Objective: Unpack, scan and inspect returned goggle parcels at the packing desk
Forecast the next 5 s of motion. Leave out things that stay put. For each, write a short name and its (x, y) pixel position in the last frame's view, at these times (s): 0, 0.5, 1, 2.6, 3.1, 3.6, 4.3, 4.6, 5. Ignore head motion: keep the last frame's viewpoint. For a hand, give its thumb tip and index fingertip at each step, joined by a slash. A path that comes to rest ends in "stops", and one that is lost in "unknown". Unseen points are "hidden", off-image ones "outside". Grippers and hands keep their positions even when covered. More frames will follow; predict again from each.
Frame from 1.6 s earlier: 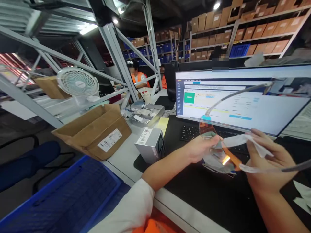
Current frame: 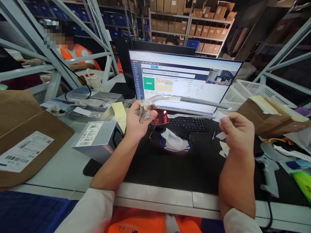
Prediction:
clear goggles with tinted lens: (153, 114) (157, 121) (170, 137) (161, 112) (156, 110) (163, 114) (168, 116) (168, 119) (167, 118)
white tissue strip: (220, 123) (209, 120) (207, 148) (167, 107) (162, 104) (169, 108) (174, 110) (175, 113) (174, 113)
translucent white sleeve bag: hidden hidden hidden hidden hidden (211, 146) (184, 130) (189, 132) (189, 135)
left hand: (156, 111)/(152, 106) (165, 119)/(154, 110) (176, 137)/(171, 124) (162, 111)/(157, 111) (158, 110)/(151, 108) (164, 113)/(161, 113) (169, 116)/(163, 115) (171, 117)/(170, 120) (169, 116)/(167, 111)
right hand: (221, 118)/(220, 119) (213, 121)/(211, 121) (195, 138)/(201, 144) (183, 129)/(181, 120) unknown

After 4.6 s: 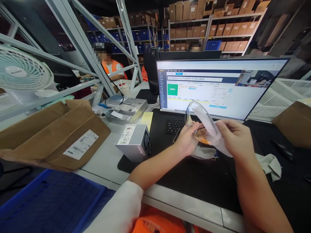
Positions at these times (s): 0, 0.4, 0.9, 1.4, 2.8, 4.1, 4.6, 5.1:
clear goggles with tinted lens: (196, 124) (196, 124) (200, 122) (199, 125) (205, 135) (213, 131) (209, 135) (204, 141)
translucent white sleeve bag: (220, 140) (219, 143) (215, 141) (210, 135) (217, 146) (222, 142) (203, 150) (202, 153)
left hand: (201, 123)/(197, 126) (200, 122)/(196, 117) (204, 126)/(196, 118) (204, 130)/(197, 118) (209, 139)/(207, 124) (206, 139)/(208, 139) (200, 137)/(198, 138) (198, 139)/(191, 143)
right hand: (216, 123)/(213, 126) (219, 124)/(216, 128) (215, 127)/(213, 131) (215, 128)/(213, 130) (234, 133)/(228, 134) (227, 126)/(228, 132) (211, 132)/(214, 139) (211, 131)/(213, 139)

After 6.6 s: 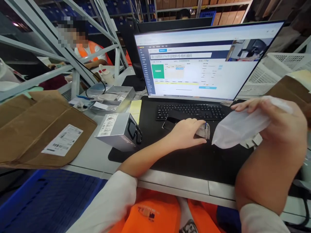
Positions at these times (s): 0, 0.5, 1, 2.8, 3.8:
clear goggles with tinted lens: (243, 124) (215, 137) (198, 151) hidden (202, 106)
translucent white sleeve bag: (241, 127) (215, 141) (198, 155) hidden (213, 108)
grey pouch with blue drawstring: (203, 131) (178, 113) (169, 150) (190, 134) (190, 112)
left hand: (207, 142)/(206, 122) (158, 98)/(164, 105) (179, 111)/(182, 122) (192, 121)/(203, 103) (175, 112)/(182, 94)
right hand: (262, 99)/(253, 113) (210, 121)/(202, 125) (192, 138)/(180, 134) unknown

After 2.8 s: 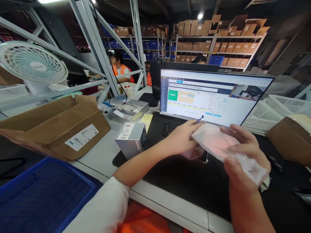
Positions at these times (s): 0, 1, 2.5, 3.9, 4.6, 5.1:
grey pouch with blue drawstring: (194, 150) (196, 131) (191, 131) (198, 139) (200, 138) (167, 162)
left hand: (197, 139)/(208, 126) (183, 130)/(191, 116) (198, 145)/(199, 147) (188, 137)/(192, 134) (166, 116)/(160, 131) (184, 141)/(175, 154)

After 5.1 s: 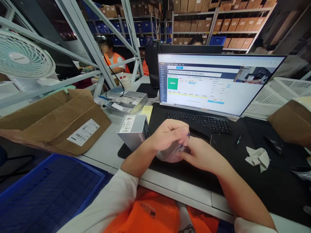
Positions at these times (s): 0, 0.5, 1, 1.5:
grey pouch with blue drawstring: (173, 151) (237, 140) (229, 155) (205, 168)
black goggle case: (200, 137) (193, 137) (185, 161) (182, 161)
left hand: (191, 130)/(180, 144) (187, 132)/(181, 134) (176, 168)/(173, 172) (178, 175)/(178, 153)
right hand: (179, 153)/(176, 145) (258, 132)/(254, 136) (246, 167)/(244, 163) (215, 190)/(221, 171)

